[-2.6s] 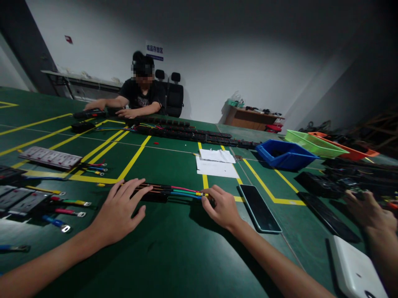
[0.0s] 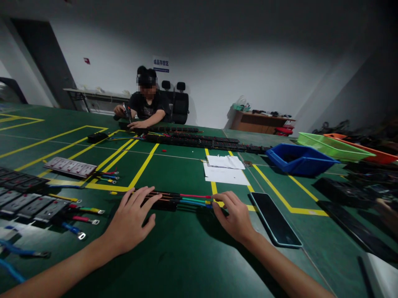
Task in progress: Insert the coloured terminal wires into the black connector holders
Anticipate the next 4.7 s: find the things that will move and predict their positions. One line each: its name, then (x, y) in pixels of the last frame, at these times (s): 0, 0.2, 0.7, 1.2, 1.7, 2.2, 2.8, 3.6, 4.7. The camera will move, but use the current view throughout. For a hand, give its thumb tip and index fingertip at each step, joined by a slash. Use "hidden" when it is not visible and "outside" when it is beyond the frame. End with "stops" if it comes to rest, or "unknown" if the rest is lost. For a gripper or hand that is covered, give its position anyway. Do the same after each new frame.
right hand: (216, 203)/(212, 199) (216, 203)/(212, 202) (216, 202)/(212, 202) (217, 202)/(212, 197) (216, 202)/(211, 199) (216, 202)/(212, 201) (216, 201)/(209, 198) (212, 211)/(208, 188) (217, 199)/(215, 198)

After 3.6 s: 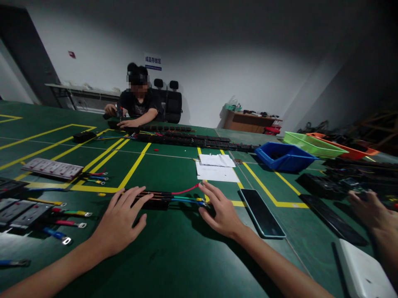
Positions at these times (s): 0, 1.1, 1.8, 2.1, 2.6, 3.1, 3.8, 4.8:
right hand: (203, 209)/(199, 186) (208, 197)/(206, 196) (200, 206)/(203, 180) (210, 196)/(206, 194) (209, 198)/(203, 181) (213, 197)/(204, 193) (204, 202)/(199, 195) (202, 204)/(204, 201)

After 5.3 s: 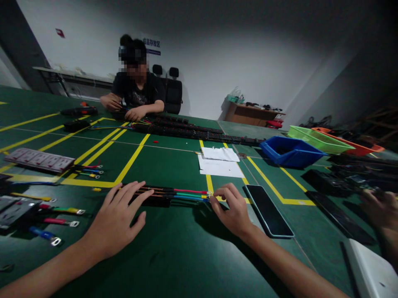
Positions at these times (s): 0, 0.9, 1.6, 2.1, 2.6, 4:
right hand: (214, 197)/(214, 199) (208, 202)/(206, 201) (213, 199)/(212, 203) (215, 199)/(215, 194) (218, 199)/(212, 204) (217, 203)/(210, 191)

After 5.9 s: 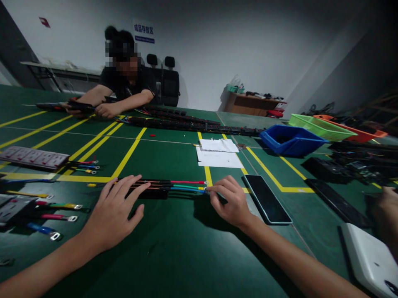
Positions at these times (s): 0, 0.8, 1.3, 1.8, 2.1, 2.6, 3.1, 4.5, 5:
right hand: (212, 192)/(206, 192) (217, 189)/(211, 191) (208, 195)/(206, 180) (207, 192)/(201, 188) (207, 189)/(201, 188) (205, 192)/(203, 181) (204, 188)/(201, 181) (209, 188)/(203, 183) (205, 191)/(204, 189)

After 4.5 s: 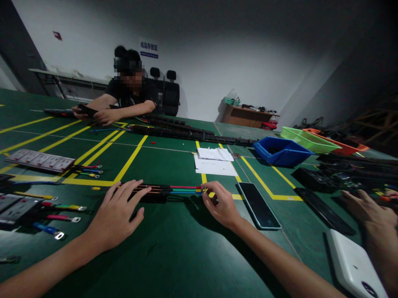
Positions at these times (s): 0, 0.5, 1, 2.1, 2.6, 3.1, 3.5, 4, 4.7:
left hand: (142, 208)/(149, 189) (143, 208)/(150, 189) (143, 208)/(150, 189) (142, 208)/(150, 189) (145, 208)/(151, 189) (142, 202)/(149, 189) (143, 203)/(149, 190) (144, 207)/(148, 189) (178, 194)/(181, 187)
right hand: (205, 194)/(201, 189) (202, 197)/(201, 195) (202, 197)/(201, 191) (204, 182)/(206, 193) (202, 183)/(202, 192) (202, 186)/(205, 193) (202, 184)/(205, 193) (201, 187)/(203, 199) (201, 194)/(205, 206)

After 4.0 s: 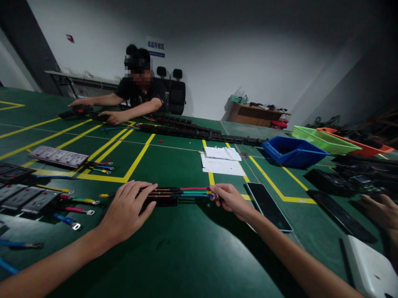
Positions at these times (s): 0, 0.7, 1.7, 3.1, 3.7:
left hand: (153, 203)/(157, 186) (186, 191)/(188, 184) (193, 196)/(185, 196) (188, 203)/(185, 197) (190, 202)/(180, 187)

